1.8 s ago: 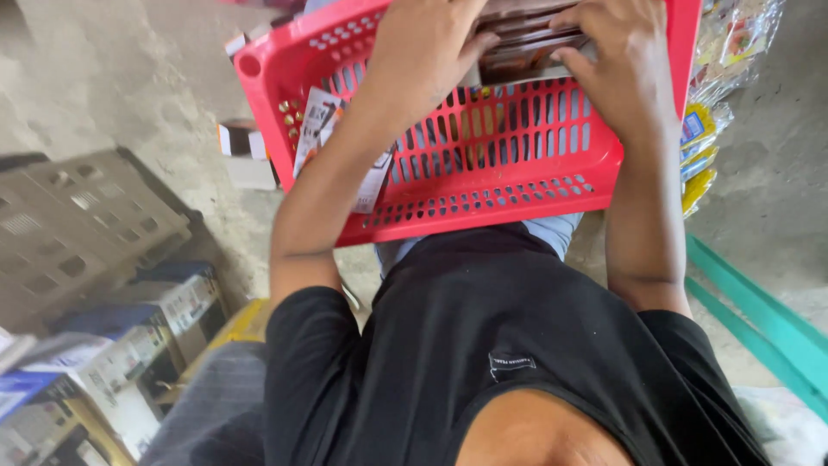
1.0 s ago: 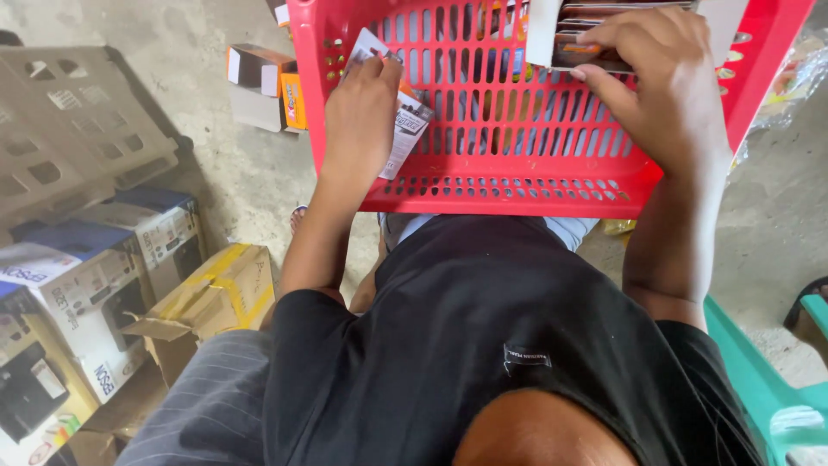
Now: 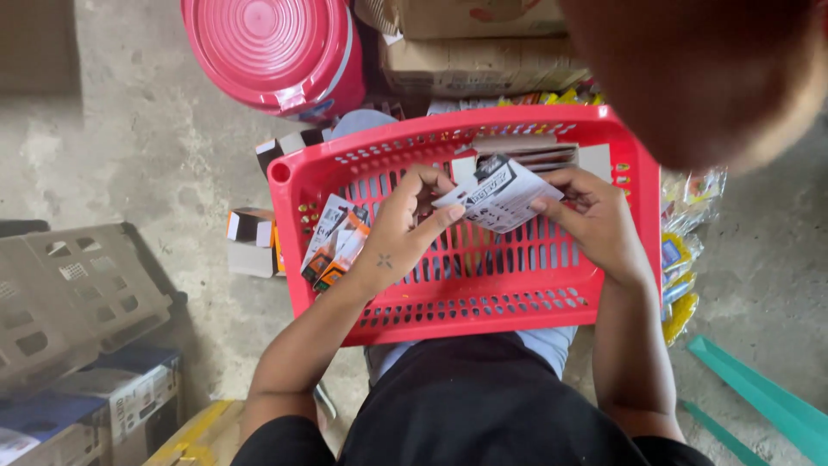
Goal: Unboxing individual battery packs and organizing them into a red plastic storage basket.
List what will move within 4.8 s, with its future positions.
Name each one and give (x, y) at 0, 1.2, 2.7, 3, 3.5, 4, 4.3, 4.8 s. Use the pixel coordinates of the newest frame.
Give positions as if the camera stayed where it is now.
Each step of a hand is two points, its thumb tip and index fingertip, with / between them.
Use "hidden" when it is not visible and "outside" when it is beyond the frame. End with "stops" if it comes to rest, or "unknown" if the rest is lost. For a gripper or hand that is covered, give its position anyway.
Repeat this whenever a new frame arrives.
orange Kingever battery box: (530, 162) (510, 187) (508, 201) (509, 200) (509, 200) (501, 207) stops
battery blister pack: (344, 250) (344, 250) (344, 250) (344, 250) (344, 250) (341, 293) (346, 278) (401, 246)
left hand: (458, 207)/(449, 188) (462, 210)/(461, 188) (473, 205)/(485, 173) (477, 196)/(488, 171) (477, 223)/(490, 157) (369, 252)/(363, 238) (359, 269)/(355, 256) (394, 246)/(380, 201)
right hand: (536, 205)/(535, 186) (540, 205)/(544, 188) (521, 218)/(513, 175) (526, 213)/(525, 182) (518, 221)/(517, 173) (440, 246)/(443, 225) (395, 298)/(386, 272) (424, 305)/(438, 247)

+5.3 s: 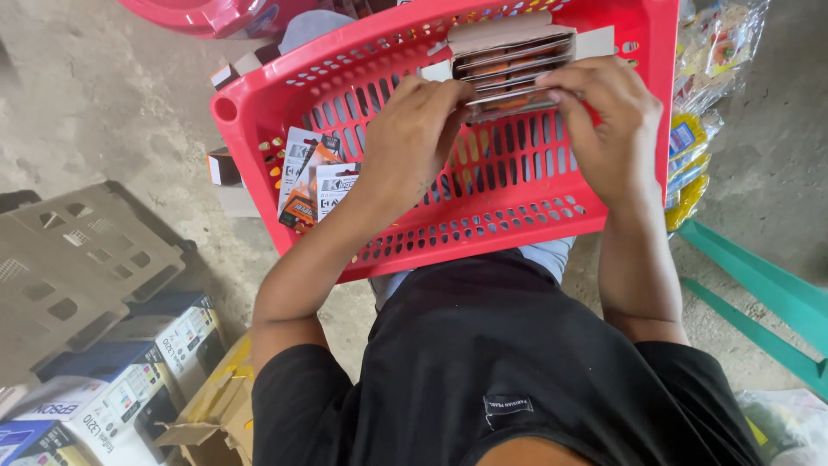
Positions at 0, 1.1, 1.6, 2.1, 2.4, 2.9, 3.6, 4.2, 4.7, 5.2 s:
orange Kingever battery box: (514, 71) (521, 76) (530, 74) (531, 79) (526, 82) (531, 65) (524, 47) (533, 53) (533, 63) (532, 72)
battery blister pack: (338, 189) (338, 189) (345, 204) (360, 207) (376, 209) (509, 124) (570, 68) (561, 70) hidden hidden
left hand: (465, 112)/(469, 93) (457, 129)/(460, 109) (378, 140)/(371, 127) (396, 166)/(397, 162) (408, 189)/(410, 181) (476, 115)/(472, 85) (494, 103)/(507, 70) (481, 110)/(494, 86) (490, 97)/(484, 64) (502, 111)/(490, 54)
right hand: (564, 90)/(551, 80) (536, 104)/(548, 96) (528, 95)/(533, 84) (525, 100)/(531, 93) (520, 113)/(527, 95) (553, 106)/(562, 77) (592, 77)/(601, 51) (579, 80)/(581, 68) (583, 90)/(590, 81) (571, 107)/(582, 100)

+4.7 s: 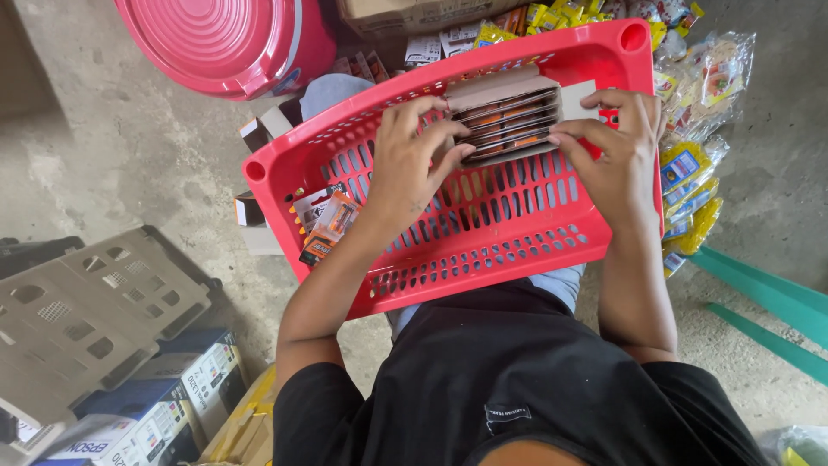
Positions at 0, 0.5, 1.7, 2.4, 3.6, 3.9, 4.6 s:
orange Kingever battery box: (507, 122) (508, 129) (516, 149) (522, 134) (510, 128) stops
left hand: (471, 154)/(462, 128) (483, 164)/(467, 118) (482, 168)/(473, 128) (464, 157)/(473, 133) (471, 161)/(476, 136) (478, 168)/(489, 129) (484, 172)/(468, 96)
right hand: (555, 141)/(560, 133) (546, 155)/(556, 149) (549, 158)/(581, 91) (561, 155)/(567, 112) (545, 158)/(553, 135) (548, 153)/(551, 132) (541, 152)/(564, 68)

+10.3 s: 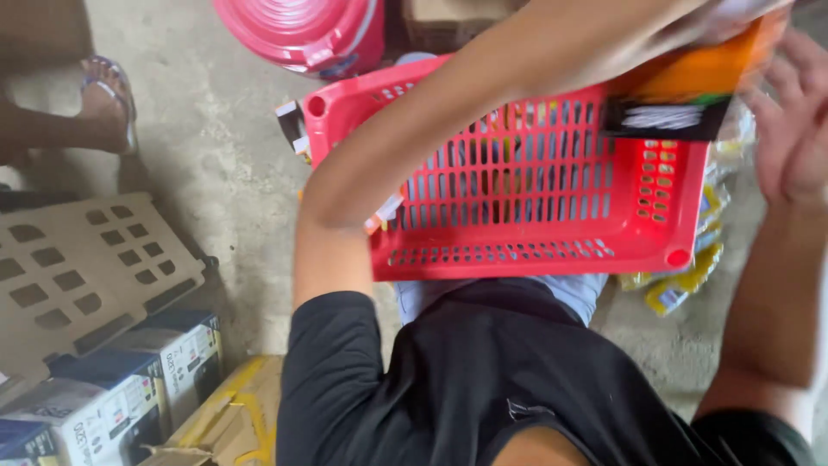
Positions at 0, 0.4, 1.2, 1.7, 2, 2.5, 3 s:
empty orange battery box: (679, 84) (550, 124) (538, 137) (543, 165) (542, 168) (557, 109) (562, 99)
left hand: (686, 45)/(706, 16) (499, 173)/(518, 165) (482, 149)/(480, 104) (492, 169)/(504, 127) (495, 159)/(504, 139) (500, 104)/(521, 71) (508, 91)/(525, 57)
right hand: outside/(792, 34) (606, 121)/(636, 100) (604, 135)/(615, 84) (578, 146)/(592, 128) (584, 145)/(583, 132) (613, 81)/(602, 76) (619, 77)/(605, 70)

